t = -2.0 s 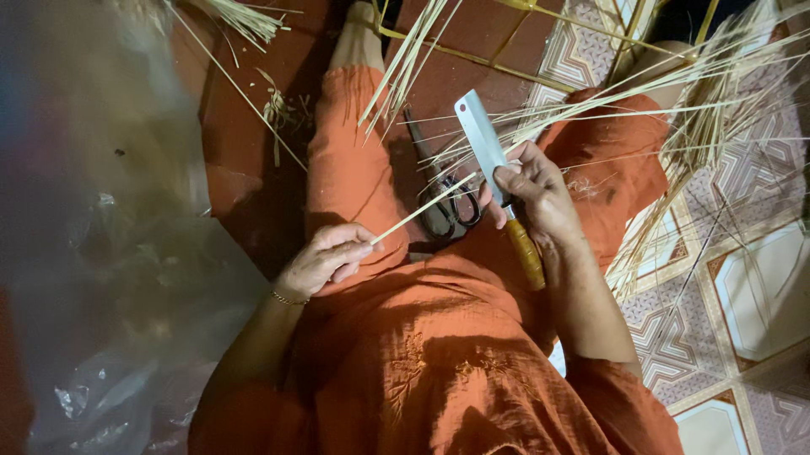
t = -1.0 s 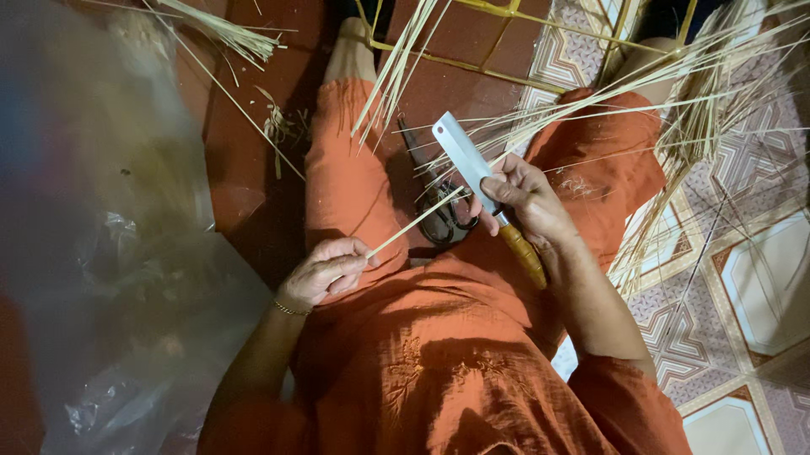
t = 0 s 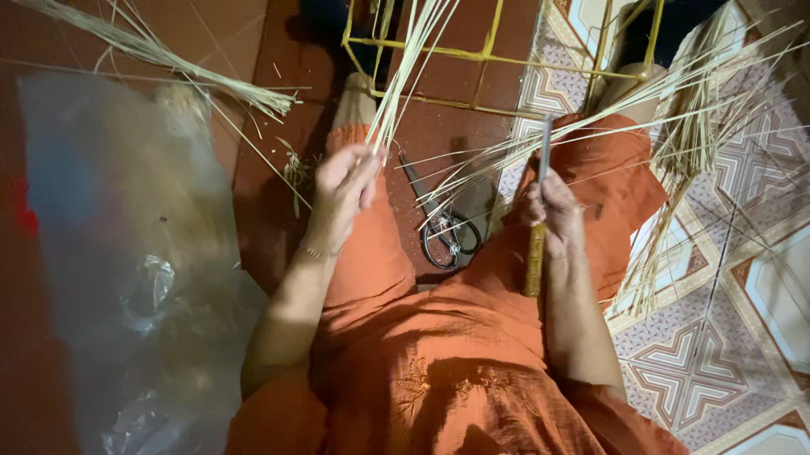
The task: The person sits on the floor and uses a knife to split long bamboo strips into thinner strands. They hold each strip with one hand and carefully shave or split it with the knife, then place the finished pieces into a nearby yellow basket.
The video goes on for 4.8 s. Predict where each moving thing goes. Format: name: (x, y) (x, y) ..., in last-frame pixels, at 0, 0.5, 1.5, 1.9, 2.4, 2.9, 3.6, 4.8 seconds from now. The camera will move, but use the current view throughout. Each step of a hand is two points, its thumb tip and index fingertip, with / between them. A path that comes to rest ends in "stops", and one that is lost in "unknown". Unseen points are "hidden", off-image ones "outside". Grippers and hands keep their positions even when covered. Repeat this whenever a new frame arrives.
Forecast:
cleaver knife with wooden handle: (539, 205) (543, 214) (561, 240) (567, 221) (538, 220) (533, 221) (477, 264) (518, 222)
thin bamboo strip: hidden hidden hidden (571, 147) (587, 139) (568, 167) (578, 155) (545, 179)
left hand: (374, 160)/(386, 157) (376, 137)/(369, 118) (461, 184)/(462, 191) (461, 197)/(463, 195) (457, 206)/(463, 200) (420, 236)/(427, 233) (441, 255)/(444, 254) (382, 297)/(399, 269)
right hand: (550, 171)/(535, 151) (554, 185)/(544, 173) (593, 196)/(579, 164) (590, 187)/(573, 160) (543, 188)/(532, 164) (536, 204)/(535, 184) (477, 249)/(472, 238) (515, 213)/(514, 207)

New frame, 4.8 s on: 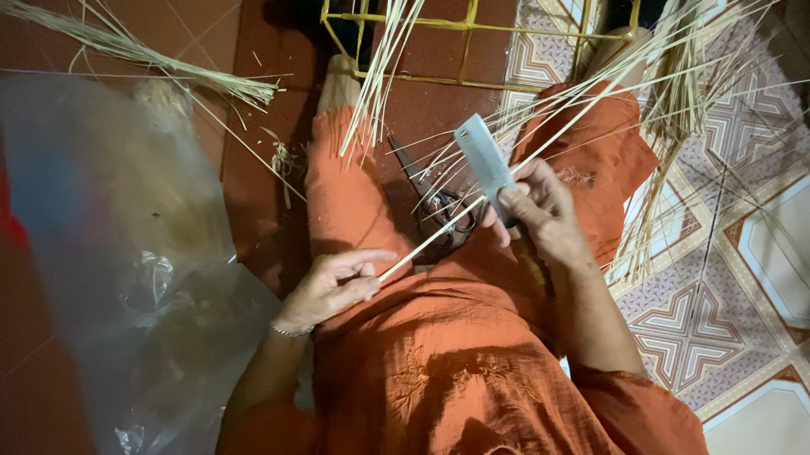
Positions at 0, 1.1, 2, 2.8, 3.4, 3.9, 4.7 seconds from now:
cleaver knife with wooden handle: (506, 202) (476, 221) (506, 195) (467, 221) (499, 194) (445, 236) (478, 203)
thin bamboo strip: (532, 157) (543, 135) (530, 150) (541, 120) (536, 134) (535, 123) (533, 128)
left hand: (375, 286)/(391, 257) (408, 252)/(418, 254) (364, 282)/(378, 263) (409, 242)/(414, 250) (385, 267)/(389, 270) (414, 236)/(416, 239) (388, 262)/(392, 266)
right hand: (503, 193)/(502, 187) (476, 207)/(474, 202) (507, 180)/(511, 174) (464, 210)/(465, 203) (499, 181)/(502, 173) (441, 226)/(441, 217) (480, 194)/(479, 187)

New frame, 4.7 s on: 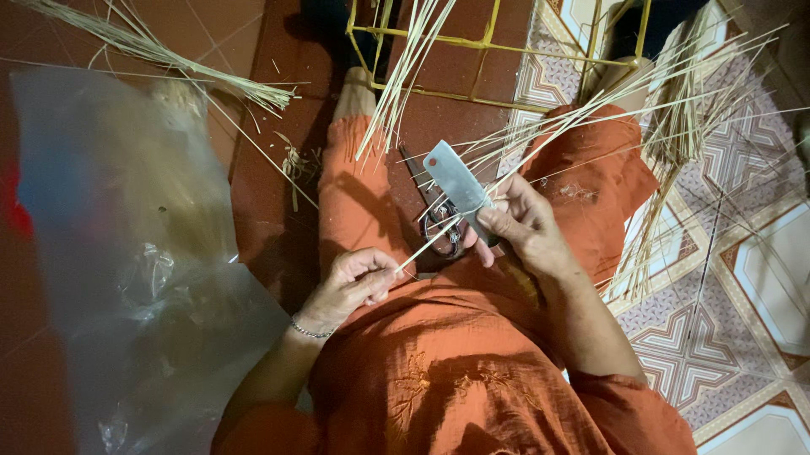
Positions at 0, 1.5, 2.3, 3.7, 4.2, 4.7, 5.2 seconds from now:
cleaver knife with wooden handle: (482, 220) (521, 210) (495, 232) (461, 229) (469, 215) (509, 186) (449, 219)
thin bamboo strip: (538, 152) (429, 202) (150, 138) (534, 142) (528, 139) (535, 142) (565, 98)
left hand: (391, 273)/(394, 278) (365, 222)/(364, 211) (364, 134)/(383, 132) (404, 248)/(411, 241) (379, 262)/(386, 257) (340, 267)/(346, 261) (417, 219)/(418, 218)
right hand: (486, 211)/(484, 204) (520, 193)/(515, 167) (493, 217)/(472, 181) (463, 214)/(456, 207) (472, 203)/(470, 200) (510, 168)/(513, 165) (451, 203)/(449, 203)

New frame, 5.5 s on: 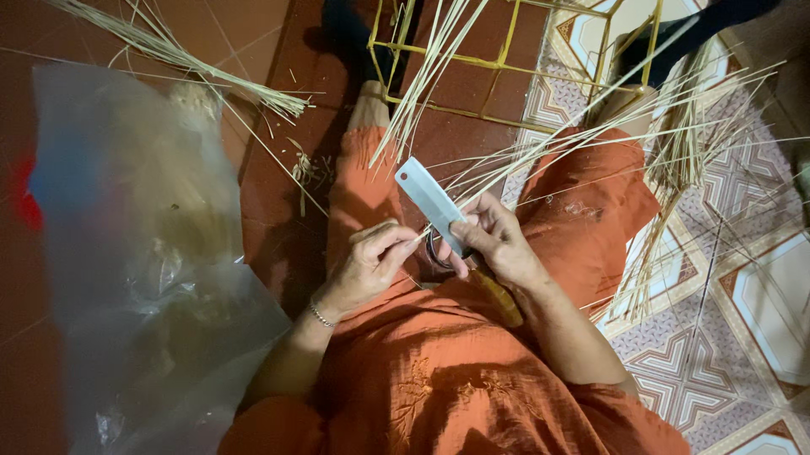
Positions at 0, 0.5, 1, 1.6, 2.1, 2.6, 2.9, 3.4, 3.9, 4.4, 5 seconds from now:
cleaver knife with wooden handle: (458, 239) (480, 218) (506, 207) (457, 235) (471, 223) (565, 181) (447, 248) (587, 179) (447, 254) (490, 219) (511, 215)
thin bamboo strip: (563, 133) (524, 164) (501, 186) (533, 157) (510, 173) (409, 207) (527, 156) (545, 175) (557, 152) (547, 164) (530, 166)
left hand: (415, 245)/(414, 242) (375, 266)/(375, 266) (348, 279)/(347, 277) (400, 252)/(403, 248) (383, 262)/(383, 258) (357, 259)/(360, 255) (400, 243)/(404, 238) (351, 264)/(356, 260) (410, 247)/(411, 244) (374, 263)/(379, 259) (358, 270)/(360, 267)
right hand: (458, 223)/(458, 218) (482, 208)/(480, 201) (505, 193)/(509, 185) (453, 220)/(456, 217) (472, 214)/(476, 211) (575, 161)/(576, 153) (445, 238)/(433, 215) (591, 164)/(590, 154) (447, 241)/(440, 229) (491, 209)/(488, 205) (511, 199)/(505, 184)

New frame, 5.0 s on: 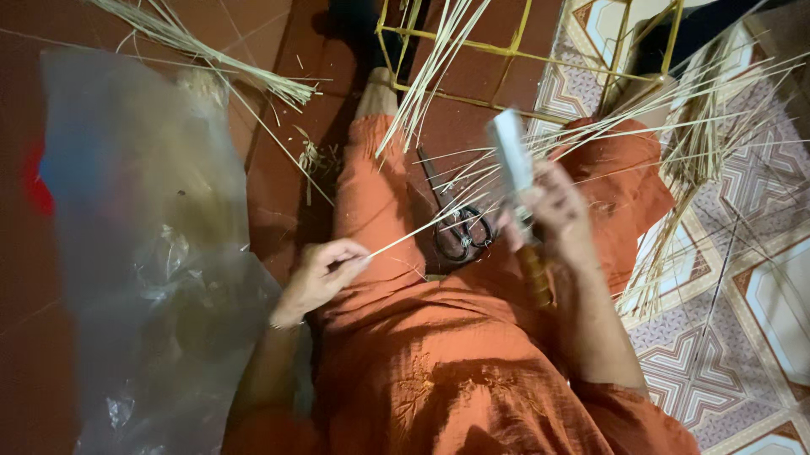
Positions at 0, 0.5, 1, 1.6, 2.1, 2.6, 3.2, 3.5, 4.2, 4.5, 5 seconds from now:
cleaver knife with wooden handle: (523, 209) (455, 247) (516, 203) (456, 239) (502, 209) (520, 198) (484, 217) (484, 219) (534, 199) (511, 209) (510, 221)
thin bamboo strip: (544, 158) (560, 142) (560, 154) (561, 133) (545, 154) (517, 174) (534, 156) (534, 153) (433, 54) outside (425, 21)
left hand: (365, 260)/(367, 257) (408, 252)/(411, 248) (353, 267)/(358, 265) (412, 252)/(417, 246) (376, 267)/(382, 261) (357, 272)/(363, 270) (402, 260)/(407, 247) (401, 255)/(407, 252) (356, 193)/(358, 190) outside outside
right hand: (523, 192)/(518, 176) (454, 237)/(450, 231) (516, 188)/(517, 181) (452, 226)/(451, 222) (501, 196)/(502, 189) (522, 182)/(520, 175) (484, 203)/(488, 199) (484, 206)/(483, 198) (537, 165)/(531, 151) (506, 169)/(497, 165) (513, 179)/(500, 175)

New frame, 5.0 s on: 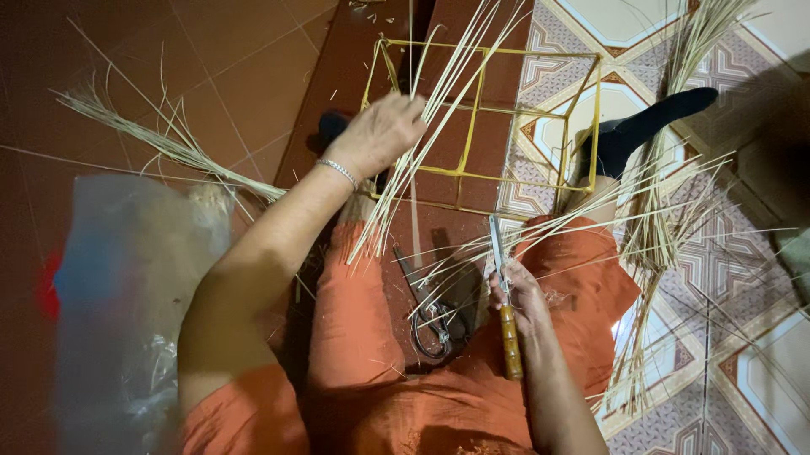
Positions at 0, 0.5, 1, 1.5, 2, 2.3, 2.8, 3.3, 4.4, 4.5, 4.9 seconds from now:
cleaver knife with wooden handle: (504, 297) (506, 304) (558, 333) (558, 331) (548, 302) (498, 312) (495, 320) (446, 339) (469, 305) (468, 305) (477, 302)
thin bamboo strip: (413, 139) (419, 124) hidden hidden hidden hidden hidden hidden hidden hidden hidden
thin bamboo strip: hidden hidden hidden hidden (587, 219) (576, 226) (569, 257) (531, 227) (541, 218) (541, 214) (547, 236)
left hand: (404, 123)/(411, 122) (409, 171)/(411, 171) (458, 293)/(463, 289) (500, 285)/(495, 281) (493, 285)/(491, 285) (465, 292)/(464, 290) (410, 327)/(416, 321) (422, 330)/(426, 324) (376, 361)/(371, 349) (397, 357)/(386, 335) (417, 328)/(394, 278)
right hand: (501, 259)/(490, 255) (501, 266)/(490, 264) (579, 282)/(571, 280) (585, 273)/(579, 277) (555, 267)/(546, 246) (493, 286)/(487, 274) (500, 309)/(496, 293) (446, 329)/(441, 319) (469, 293)/(471, 284) (468, 293)/(470, 285) (476, 289)/(478, 278)

